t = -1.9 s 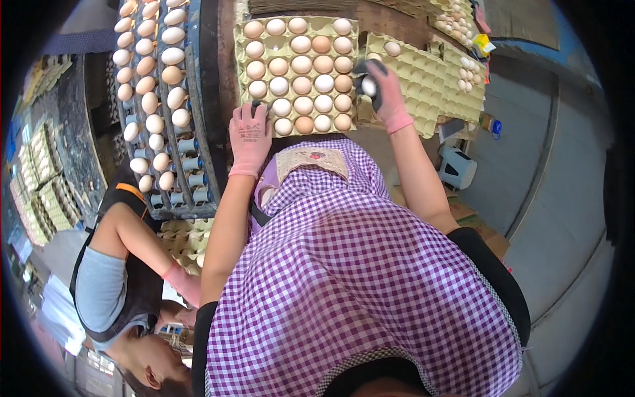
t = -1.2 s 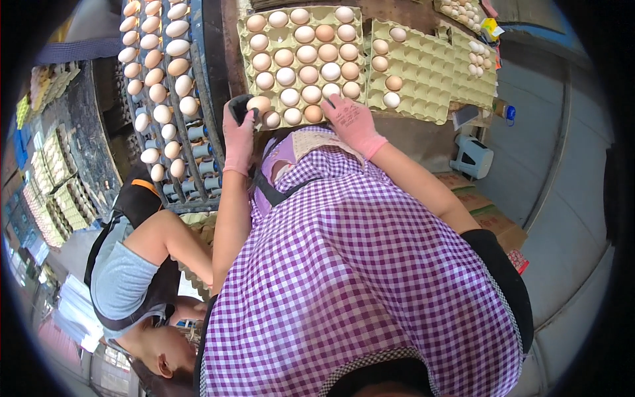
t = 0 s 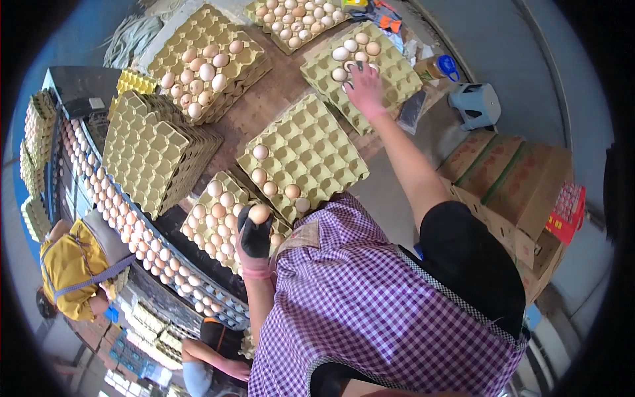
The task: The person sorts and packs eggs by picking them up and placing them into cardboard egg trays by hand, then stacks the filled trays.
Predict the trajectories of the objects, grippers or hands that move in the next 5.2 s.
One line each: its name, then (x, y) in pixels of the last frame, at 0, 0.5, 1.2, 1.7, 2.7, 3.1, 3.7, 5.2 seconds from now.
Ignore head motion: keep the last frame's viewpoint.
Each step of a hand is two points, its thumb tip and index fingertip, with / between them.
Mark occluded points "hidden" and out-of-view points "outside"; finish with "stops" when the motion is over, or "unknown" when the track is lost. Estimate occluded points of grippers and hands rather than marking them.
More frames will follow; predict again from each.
brown egg: (259, 213) (273, 100) outside hidden hidden hidden hidden hidden
handful of eggs: hidden hidden hidden hidden (234, 166) (229, 168) (277, 186) (297, 142)
handful of eggs: hidden hidden hidden hidden hidden (226, 209) (238, 240) (247, 155)
left hand: (264, 219)/(254, 207) (255, 180)/(236, 174) (285, 292)/(276, 292) (280, 258)/(273, 257) (211, 243)/(205, 237) (237, 211)/(227, 201) (227, 238)/(232, 227) (255, 146)/(246, 138)
right hand: (347, 83)/(353, 67) (275, 85)/(267, 94) outside (304, 76)/(298, 78) (230, 163)/(228, 159) (239, 173)/(228, 160) (268, 199)/(269, 179) (292, 137)/(294, 118)

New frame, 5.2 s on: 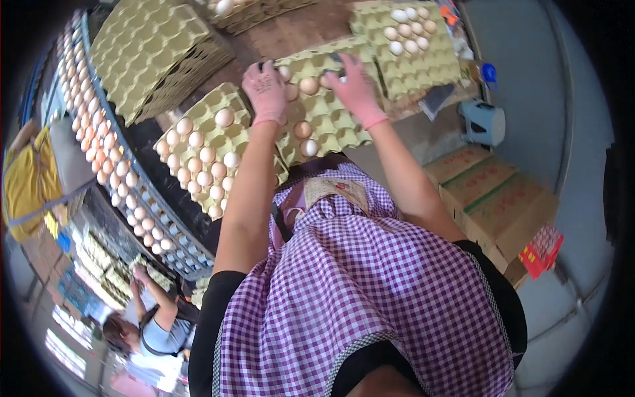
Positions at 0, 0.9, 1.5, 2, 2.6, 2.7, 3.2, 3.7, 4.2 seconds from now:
handful of pale eggs: hidden (181, 135) (212, 128) (251, 166) (307, 162) (342, 147) (362, 106) stops
handful of eggs: hidden (175, 139) (198, 161) (194, 195) (223, 176) (244, 177) (286, 111) (329, 116) hidden
left hand: (281, 71)/(274, 59) (177, 138)/(169, 126) (201, 163)/(195, 154) (197, 199)/(201, 173) (237, 188)/(230, 171) (251, 185)/(239, 165) (300, 116)/(292, 95) (337, 123)/(336, 113) (222, 204)/(209, 197)
right hand: (330, 72)/(337, 54) (189, 136)/(181, 125) (216, 115)/(215, 106) (259, 168)/(253, 160) (308, 166)/(312, 147) (336, 151)/(346, 133) (354, 111)/(360, 92) (374, 113)/(385, 96) (238, 175)/(227, 166)

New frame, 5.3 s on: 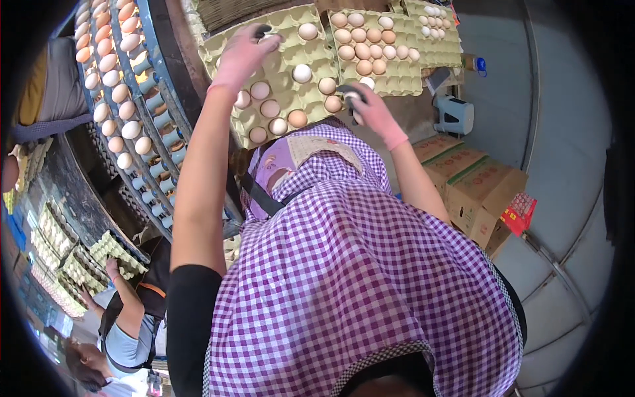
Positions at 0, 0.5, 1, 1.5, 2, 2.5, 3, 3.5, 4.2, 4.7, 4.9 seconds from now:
handful of eggs: (353, 101) (342, 102) (372, 91) (407, 73) (414, 48) hidden hidden hidden hidden hidden hidden
handful of eggs: (266, 40) (251, 87) (283, 122) (381, 65) (345, 20) (383, 22) hidden hidden hidden hidden hidden
handful of eggs: hidden hidden hidden hidden hidden (277, 45) (296, 39) (329, 56) (320, 83) (240, 61) (158, 65)
handful of pale eggs: hidden hidden hidden hidden hidden hidden (220, 81) (251, 93) (263, 118) (187, 121) (148, 109)
left hand: (263, 46)/(260, 37) (261, 83)/(269, 68) (297, 132)/(290, 120) (391, 80)/(391, 65) (363, 25)/(353, 12) (395, 30)/(394, 21) (227, 82)/(217, 63) (244, 93)/(238, 86) (269, 123)/(262, 110) (197, 117)/(185, 115) (161, 99)/(152, 107)
right hand: (351, 101)/(344, 86) (342, 117)/(343, 94) (374, 98)/(372, 82) (402, 80)/(406, 67) (409, 47)/(413, 39) (421, 71)/(423, 63) (307, 49)/(297, 34) (315, 52)/(308, 44) (331, 90)/(320, 79) (246, 71)/(230, 52) (161, 68)/(143, 61)

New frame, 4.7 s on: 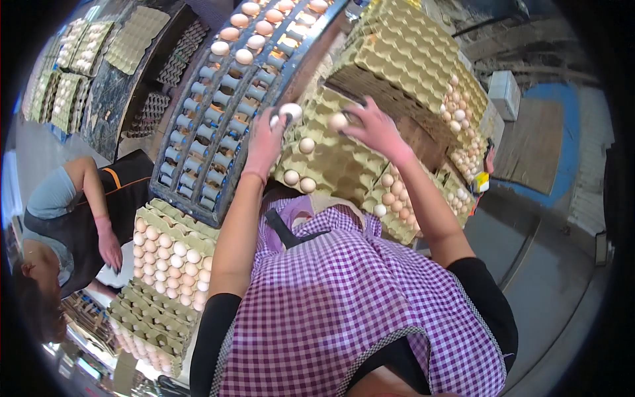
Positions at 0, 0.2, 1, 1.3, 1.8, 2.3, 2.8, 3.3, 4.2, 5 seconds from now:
green cardboard egg tray: (332, 149) (332, 149) (332, 149) (332, 149) (332, 149) (332, 149) (332, 149) (348, 153) (428, 62) (417, 76)
handful of eggs: (339, 121) (295, 61) (282, 38) hidden hidden hidden hidden hidden hidden hidden
handful of pale eggs: (287, 115) (273, 77) (245, 110) (251, 104) (251, 104) (251, 104) hidden hidden hidden hidden
pair of pale eggs: (307, 145) (307, 145) (307, 145) (307, 145) (312, 144) (310, 177) (241, 127) (247, 97) stops
pale egg: (291, 178) (291, 178) (291, 178) (291, 178) (292, 177) (246, 147) (231, 151) (229, 131) stops
left hand: (285, 120)/(275, 110) (277, 82)/(263, 78) (258, 111)/(242, 98) (256, 148)/(239, 135) (288, 185)/(293, 171) (247, 147)/(242, 142) (239, 149)/(218, 144) (312, 161)/(298, 147) (278, 147)/(282, 137) (337, 115)/(333, 91)
right hand: (341, 130)/(344, 110) (300, 67)/(296, 48) (284, 42)/(278, 28) (298, 47)/(289, 32) (313, 151)/(317, 137) (308, 184)/(312, 167) (240, 126)/(243, 107) (349, 206)/(363, 181) (424, 98)/(431, 76) (370, 139)/(378, 127)

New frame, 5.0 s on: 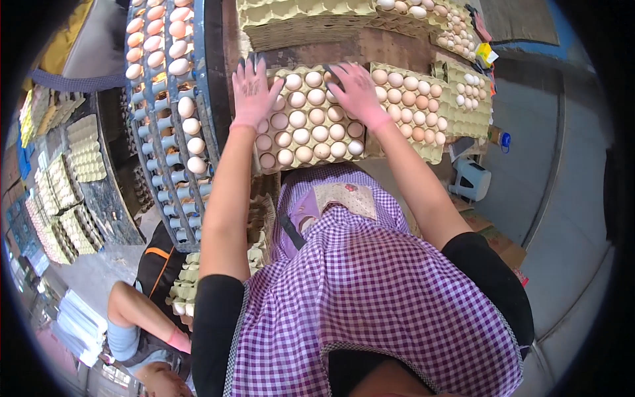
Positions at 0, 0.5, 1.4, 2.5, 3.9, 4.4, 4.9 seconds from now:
handful of eggs: (332, 77) (343, 71) (260, 90) hidden hidden hidden hidden
handful of eggs: (266, 85) (271, 81) (239, 146) (213, 199) hidden hidden hidden
handful of pale eggs: hidden hidden hidden hidden (348, 93) (383, 107) (373, 126)
handful of pale eggs: hidden hidden hidden hidden (295, 94) (310, 88) (336, 113)
left hand: (281, 82)/(261, 62) (284, 88)/(277, 72) (249, 153)/(228, 144) (220, 189)/(203, 190) (307, 104)/(304, 89) (317, 96)/(317, 78) (353, 133)/(351, 113)
right hand: (329, 84)/(331, 66) (338, 82)/(336, 69) (277, 89)/(263, 77) (227, 48)/(213, 34) (353, 97)/(354, 80) (377, 96)/(371, 91) (381, 139)/(389, 125)

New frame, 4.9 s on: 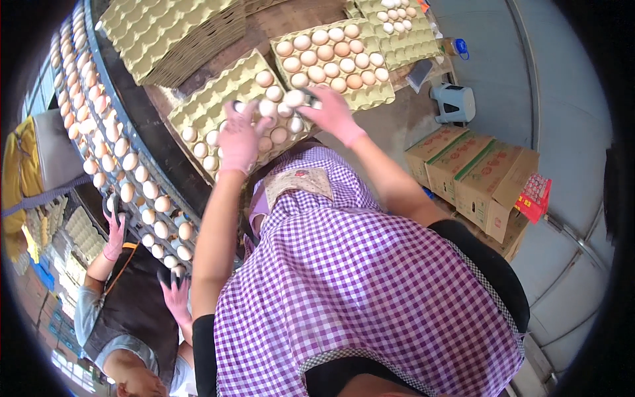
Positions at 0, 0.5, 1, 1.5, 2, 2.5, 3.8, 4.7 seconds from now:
handful of pale eggs: (298, 99) (354, 100) (343, 99) (343, 99) (343, 99) hidden hidden hidden
handful of pale eggs: (244, 109) (311, 100) (274, 106) hidden hidden hidden hidden hidden
handful of eggs: hidden hidden hidden hidden (247, 123) (284, 118) (344, 31) (357, 47)
left hand: (270, 118)/(259, 101) (318, 114)/(316, 97) (282, 110)/(269, 99) (271, 153)/(252, 143) (212, 179)/(198, 176) (191, 181)/(180, 178) (209, 183)/(201, 177) (204, 172)/(190, 167)
right hand: (303, 108)/(307, 90) (347, 104)/(357, 88) (359, 114)/(369, 93) (283, 124)/(275, 109) (248, 132)/(240, 122) (276, 107)/(271, 106) (344, 31)/(352, 23) (356, 47)/(361, 39)

